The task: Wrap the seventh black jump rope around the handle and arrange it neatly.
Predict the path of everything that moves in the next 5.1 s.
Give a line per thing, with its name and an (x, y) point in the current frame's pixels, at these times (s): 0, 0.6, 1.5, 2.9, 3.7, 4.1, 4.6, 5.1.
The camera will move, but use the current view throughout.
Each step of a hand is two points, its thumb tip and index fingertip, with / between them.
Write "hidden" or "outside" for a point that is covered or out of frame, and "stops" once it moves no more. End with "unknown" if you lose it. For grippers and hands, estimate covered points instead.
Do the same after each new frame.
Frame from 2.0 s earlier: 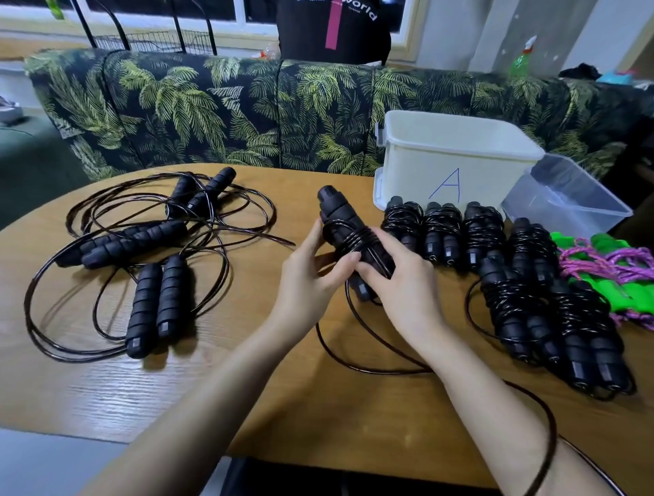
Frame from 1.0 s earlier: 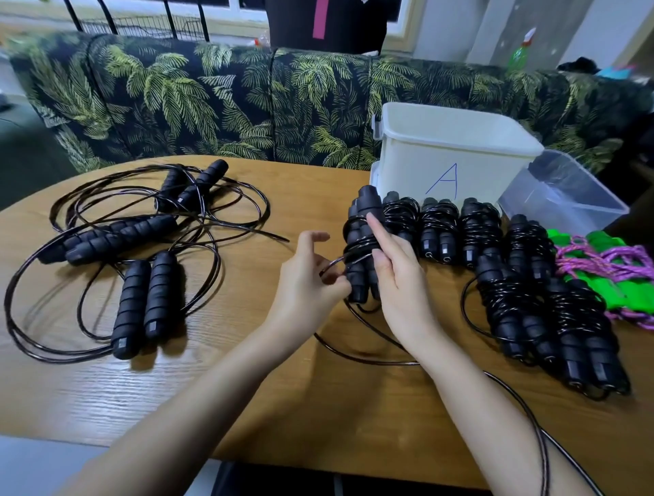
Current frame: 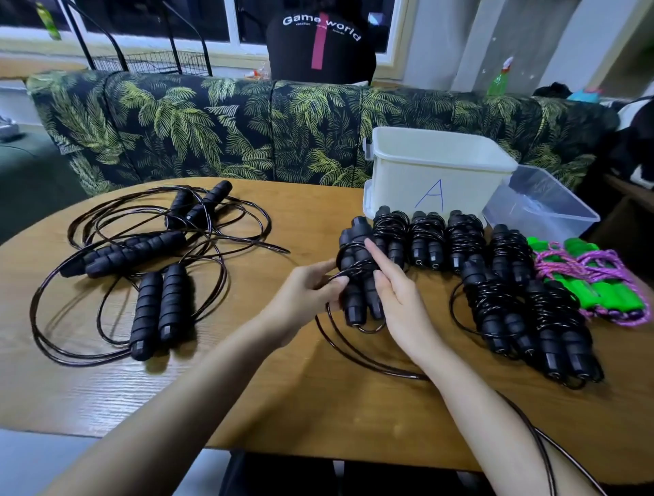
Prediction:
black jump rope with foam handles: (359, 268) (356, 269) (376, 266) (355, 247) (360, 261) (348, 250) (357, 254) (366, 251)
left hand: (346, 281)/(352, 261) (342, 298)/(336, 257) (352, 277)/(346, 239) (344, 247)/(339, 219) (353, 255)/(344, 226) (344, 247)/(330, 220) (351, 256)/(342, 223) (351, 256)/(349, 227)
right hand: (377, 272)/(366, 239) (343, 310)/(352, 236) (365, 294)/(387, 231) (349, 255)/(359, 229) (364, 213)/(357, 213) (336, 278)/(354, 223) (330, 289)/(370, 222) (348, 277)/(360, 220)

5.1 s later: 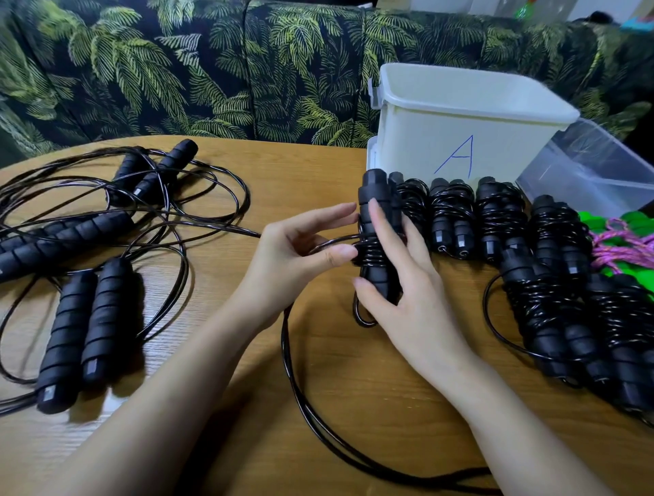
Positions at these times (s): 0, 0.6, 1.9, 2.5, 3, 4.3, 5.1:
black jump rope with foam handles: (379, 243) (366, 241) (348, 234) (364, 247) (359, 251) (364, 243) (353, 239)
left hand: (357, 251)/(353, 207) (349, 249)/(340, 195) (350, 246)/(322, 193) (351, 249)/(339, 205) (350, 247)/(333, 214) (344, 247)/(334, 204) (349, 247)/(327, 197)
right hand: (352, 278)/(371, 197) (349, 278)/(357, 203) (340, 274)/(350, 188) (335, 292)/(370, 202) (326, 294)/(372, 199) (351, 268)/(374, 203) (347, 268)/(367, 196)

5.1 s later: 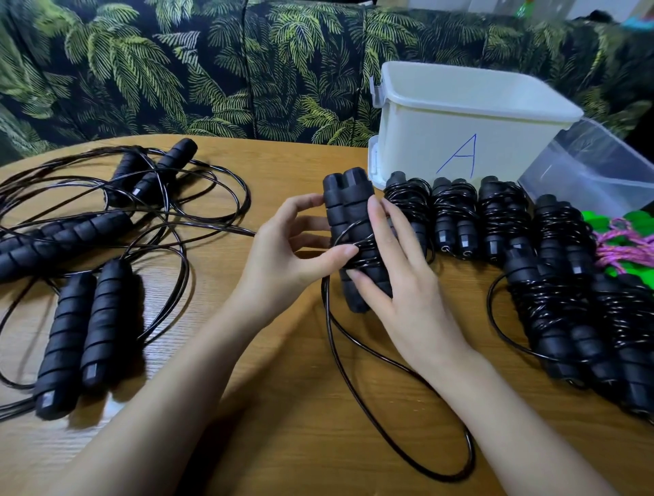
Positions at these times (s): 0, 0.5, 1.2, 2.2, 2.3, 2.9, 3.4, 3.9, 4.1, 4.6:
black jump rope with foam handles: (358, 240) (358, 242) (363, 244) (370, 247) (372, 246) (358, 245) (361, 250) (360, 253) (354, 256) (354, 258)
left hand: (354, 249)/(330, 197) (341, 234)/(327, 203) (352, 239)/(336, 193) (355, 254)/(342, 191) (352, 248)/(344, 192) (342, 232)/(334, 187) (347, 243)/(338, 188) (344, 239)/(332, 194) (342, 234)/(327, 196) (341, 235)/(326, 198)
right hand: (351, 269)/(372, 196) (356, 267)/(378, 198) (342, 284)/(377, 194) (349, 273)/(379, 200) (350, 273)/(389, 196) (342, 273)/(370, 199) (345, 278)/(368, 200) (354, 266)/(375, 199) (353, 265)/(366, 206) (366, 263)/(365, 207)

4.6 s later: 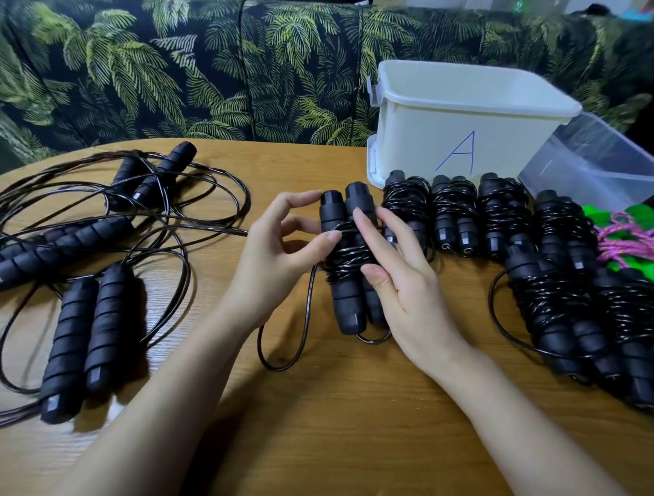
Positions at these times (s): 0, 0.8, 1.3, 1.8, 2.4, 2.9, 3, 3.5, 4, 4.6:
black jump rope with foam handles: (354, 258) (370, 253) (371, 252) (401, 236) (362, 253) (350, 253) (349, 253) (361, 257) (367, 251) (348, 260)
left hand: (340, 235)/(325, 199) (351, 255)/(343, 193) (354, 253)/(342, 188) (358, 280)/(357, 229) (331, 228)/(338, 204) (338, 234)/(320, 205) (339, 235)/(321, 206) (343, 230)/(328, 208) (350, 242)/(333, 232) (309, 206)/(301, 241)
right hand: (366, 262)/(364, 207) (346, 284)/(371, 208) (338, 281)/(353, 207) (374, 265)/(388, 195) (351, 278)/(362, 202) (320, 292)/(348, 208) (325, 292)/(352, 206) (345, 283)/(372, 198) (334, 284)/(366, 205) (351, 289)/(337, 234)

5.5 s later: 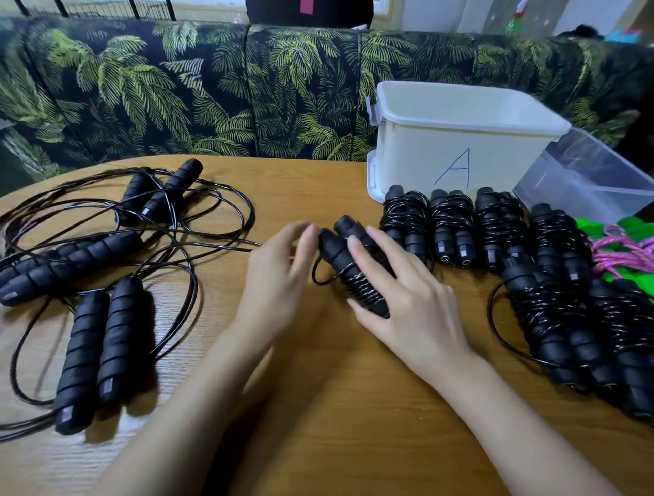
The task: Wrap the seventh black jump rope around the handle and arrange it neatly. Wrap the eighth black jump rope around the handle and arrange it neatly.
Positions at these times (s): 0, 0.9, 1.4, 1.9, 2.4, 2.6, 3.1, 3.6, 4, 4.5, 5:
black jump rope with foam handles: (360, 271) (467, 295) (481, 294) (484, 303) stops
black jump rope with foam handles: (101, 351) (101, 351) (101, 351) (101, 351) (127, 322) (169, 325) (305, 318) (295, 318) (292, 320) (277, 330) (269, 336)
left hand: (313, 227)/(319, 245) (372, 277)/(368, 252) (336, 276)/(343, 267) (168, 337)/(163, 310) (151, 363)/(138, 304) (172, 385)/(186, 308) (271, 365)/(309, 311) (268, 347)/(267, 293) (261, 344)/(267, 294) (249, 360)/(259, 311) (252, 370)/(259, 323)
right hand: (353, 298)/(355, 238) (436, 326)/(476, 273) (448, 302)/(473, 255) (226, 331)/(224, 267) (196, 281)/(148, 246) (243, 284)/(215, 241) (364, 315)/(362, 310) (364, 323)/(365, 316) (363, 330)/(366, 324) (342, 325)/(339, 297) (337, 328)/(343, 328)

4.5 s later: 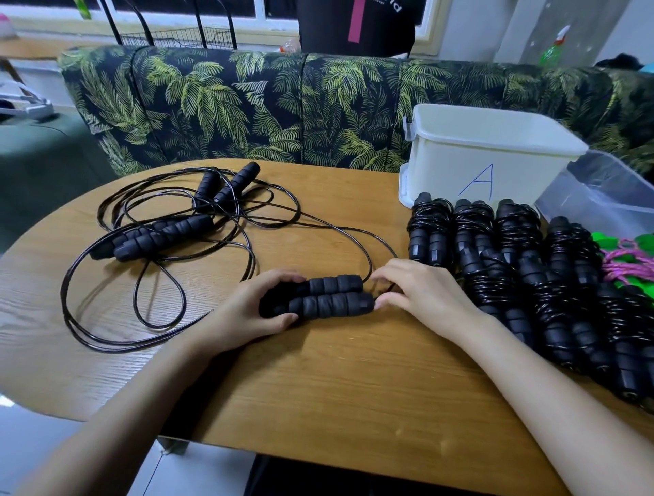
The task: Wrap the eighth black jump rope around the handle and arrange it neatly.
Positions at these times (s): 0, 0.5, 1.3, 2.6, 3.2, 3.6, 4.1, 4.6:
black jump rope with foam handles: (319, 298) (312, 302) (301, 309) (342, 281) (342, 285) (342, 283) (345, 269) (357, 275)
left hand: (297, 317)/(305, 281) (298, 326)/(305, 291) (277, 330)/(287, 299) (326, 298)/(329, 280) (350, 324)/(330, 281) (328, 304)/(327, 260) (331, 293)/(321, 255) (327, 300)/(342, 239)
right hand: (371, 301)/(369, 279) (367, 303)/(371, 304) (384, 302)/(406, 303) (339, 345)/(351, 357) (306, 370)/(314, 352) (379, 345)/(388, 344) (400, 317)/(418, 321) (402, 224)/(417, 243)

